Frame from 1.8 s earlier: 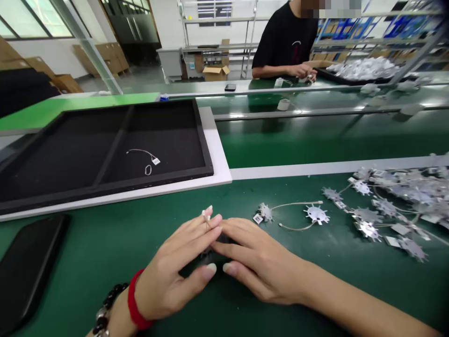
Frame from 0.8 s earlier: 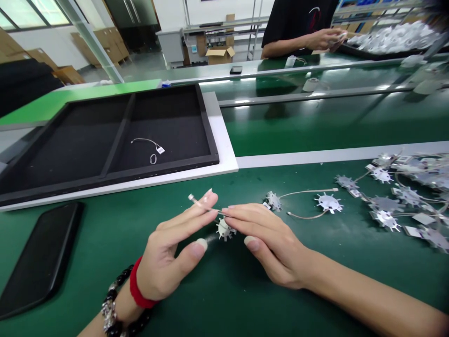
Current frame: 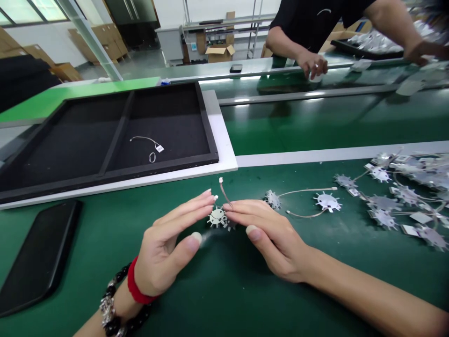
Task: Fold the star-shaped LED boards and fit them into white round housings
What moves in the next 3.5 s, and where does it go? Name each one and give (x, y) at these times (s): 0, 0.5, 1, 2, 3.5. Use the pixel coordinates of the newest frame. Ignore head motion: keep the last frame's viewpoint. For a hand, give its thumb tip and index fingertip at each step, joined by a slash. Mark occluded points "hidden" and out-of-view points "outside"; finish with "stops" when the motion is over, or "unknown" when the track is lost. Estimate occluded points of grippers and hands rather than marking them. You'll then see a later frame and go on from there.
star-shaped LED board with wire: (232, 223) (231, 223) (225, 224) (225, 220) (221, 222)
star-shaped LED board with wire: (218, 217) (212, 220) (211, 225) stops
left hand: (202, 232)/(217, 210) (204, 235)/(218, 211) (204, 242)/(219, 214) (199, 220)/(212, 210) (208, 242)/(219, 209)
right hand: (246, 231)/(225, 217) (246, 227)/(224, 215) (239, 233)/(217, 218) (237, 230)/(221, 229) (230, 238)/(213, 226)

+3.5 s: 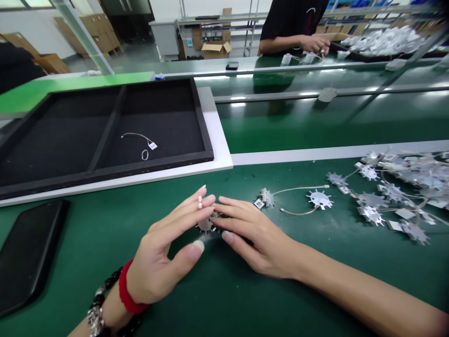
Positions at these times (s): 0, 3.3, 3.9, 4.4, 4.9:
star-shaped LED board with wire: (216, 221) (179, 196) (185, 200) (188, 199) (191, 198)
star-shaped LED board with wire: (205, 225) (169, 206) (175, 209) stops
white round housing: hidden (250, 104) (199, 248) (209, 249) (217, 245)
left hand: (202, 242)/(213, 209) (173, 208)/(160, 175) (181, 214)/(174, 178) (216, 245)/(216, 212) (222, 255)/(225, 230)
right hand: (225, 237)/(208, 226) (251, 92)/(252, 95) (225, 203)/(210, 203) (224, 236)/(221, 242) (231, 222)/(238, 233)

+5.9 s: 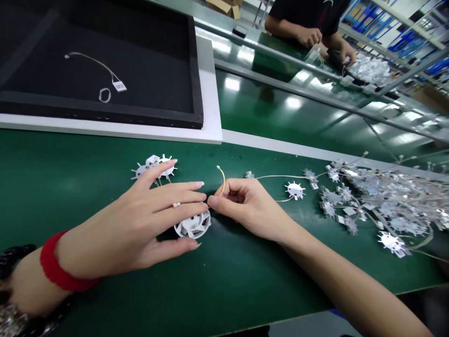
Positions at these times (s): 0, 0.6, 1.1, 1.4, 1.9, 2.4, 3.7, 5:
star-shaped LED board with wire: (165, 167) (165, 167) (165, 167) (171, 167) (186, 169) (200, 208) (195, 212) (195, 215)
left hand: (196, 236)/(207, 212) (198, 229)/(210, 213) (200, 232)/(207, 215) (187, 261)/(197, 234) (143, 193)/(164, 196) (207, 244)/(188, 177) (200, 231)/(206, 200) (193, 212)/(199, 181)
right hand: (204, 207)/(219, 212) (210, 196)/(223, 215) (211, 182)/(202, 178) (176, 175)/(174, 177) (181, 137)/(185, 152) (224, 168)/(222, 180) (202, 225)/(203, 206) (223, 209)/(210, 197)

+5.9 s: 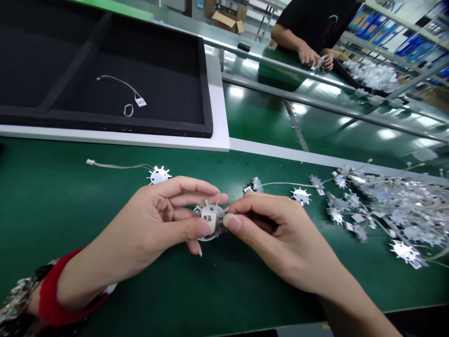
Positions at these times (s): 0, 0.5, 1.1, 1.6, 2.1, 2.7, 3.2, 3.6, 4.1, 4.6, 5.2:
star-shaped LED board with wire: (211, 218) (269, 166) (246, 196) (239, 202) (224, 214) (220, 220) stops
white round housing: (207, 227) (218, 222) (208, 229) (208, 229) (216, 221) (217, 221) stops
left hand: (223, 220)/(223, 190) (228, 250)/(229, 208) (208, 235)/(220, 227) (214, 237)/(224, 225) (217, 238)/(222, 200) (218, 233)/(223, 207) (217, 235)/(225, 208) (214, 231)/(226, 204) (219, 233)/(229, 213) (214, 226)/(222, 214) (215, 227)/(218, 221)
right hand: (222, 220)/(222, 233) (280, 169)/(274, 190) (255, 195)/(255, 209) (243, 207)/(247, 218) (230, 212)/(244, 232) (236, 225)/(240, 238) (237, 228)/(239, 242) (235, 227)/(242, 242) (235, 232)/(238, 239) (239, 230)/(244, 241) (241, 225)/(237, 231)

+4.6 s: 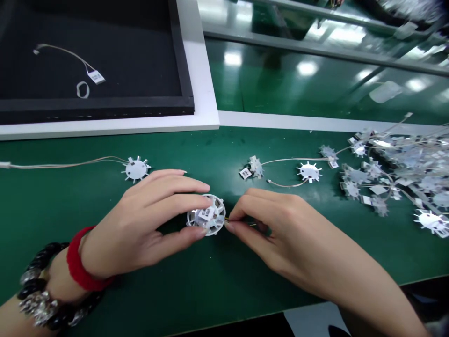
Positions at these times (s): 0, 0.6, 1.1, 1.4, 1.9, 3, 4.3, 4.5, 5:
star-shaped LED board with wire: (208, 215) (209, 216) (208, 215) (209, 219) (209, 216) (196, 194) (178, 146) stops
white round housing: (206, 214) (208, 216) (207, 216) (208, 217) (208, 215) (198, 202) (179, 151) stops
left hand: (200, 222)/(209, 207) (202, 222)/(206, 216) (207, 229)/(209, 206) (208, 228)/(219, 210) (205, 229)/(217, 205) (201, 214)/(201, 177) (106, 179)/(94, 189) (103, 152)/(95, 132) (135, 173)/(130, 162)
right hand: (232, 222)/(239, 234) (234, 215)/(231, 223) (234, 216)/(230, 225) (237, 220)/(234, 232) (236, 218)/(232, 231) (229, 200)/(206, 194) (214, 200)/(204, 184) (213, 205)/(204, 193) (211, 209)/(202, 202)

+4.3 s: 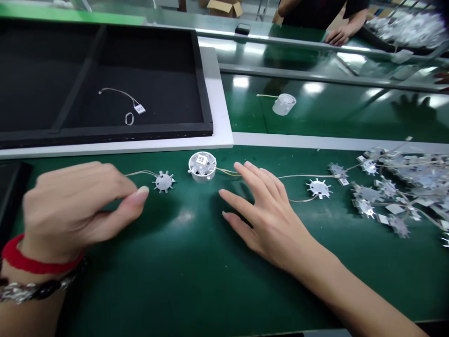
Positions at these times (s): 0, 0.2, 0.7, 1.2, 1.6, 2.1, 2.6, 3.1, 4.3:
star-shaped LED board with wire: (163, 182) (162, 183) (161, 183) (168, 179) (202, 226) (202, 237) (208, 228) (210, 228) (216, 235)
left hand: (149, 188)/(137, 195) (148, 167)/(142, 151) (165, 184)/(161, 174) (157, 170)/(166, 180) (212, 206)/(216, 220) (204, 205)/(211, 224) (215, 220)/(220, 210) (215, 235)/(223, 207) (222, 232)/(225, 220)
right hand: (230, 210)/(222, 195) (230, 214)/(222, 203) (230, 217)/(221, 211) (233, 221)/(222, 214) (216, 255)/(213, 213) (220, 231)/(210, 229) (221, 244)/(209, 237) (220, 241)/(215, 235) (230, 218)/(233, 238)

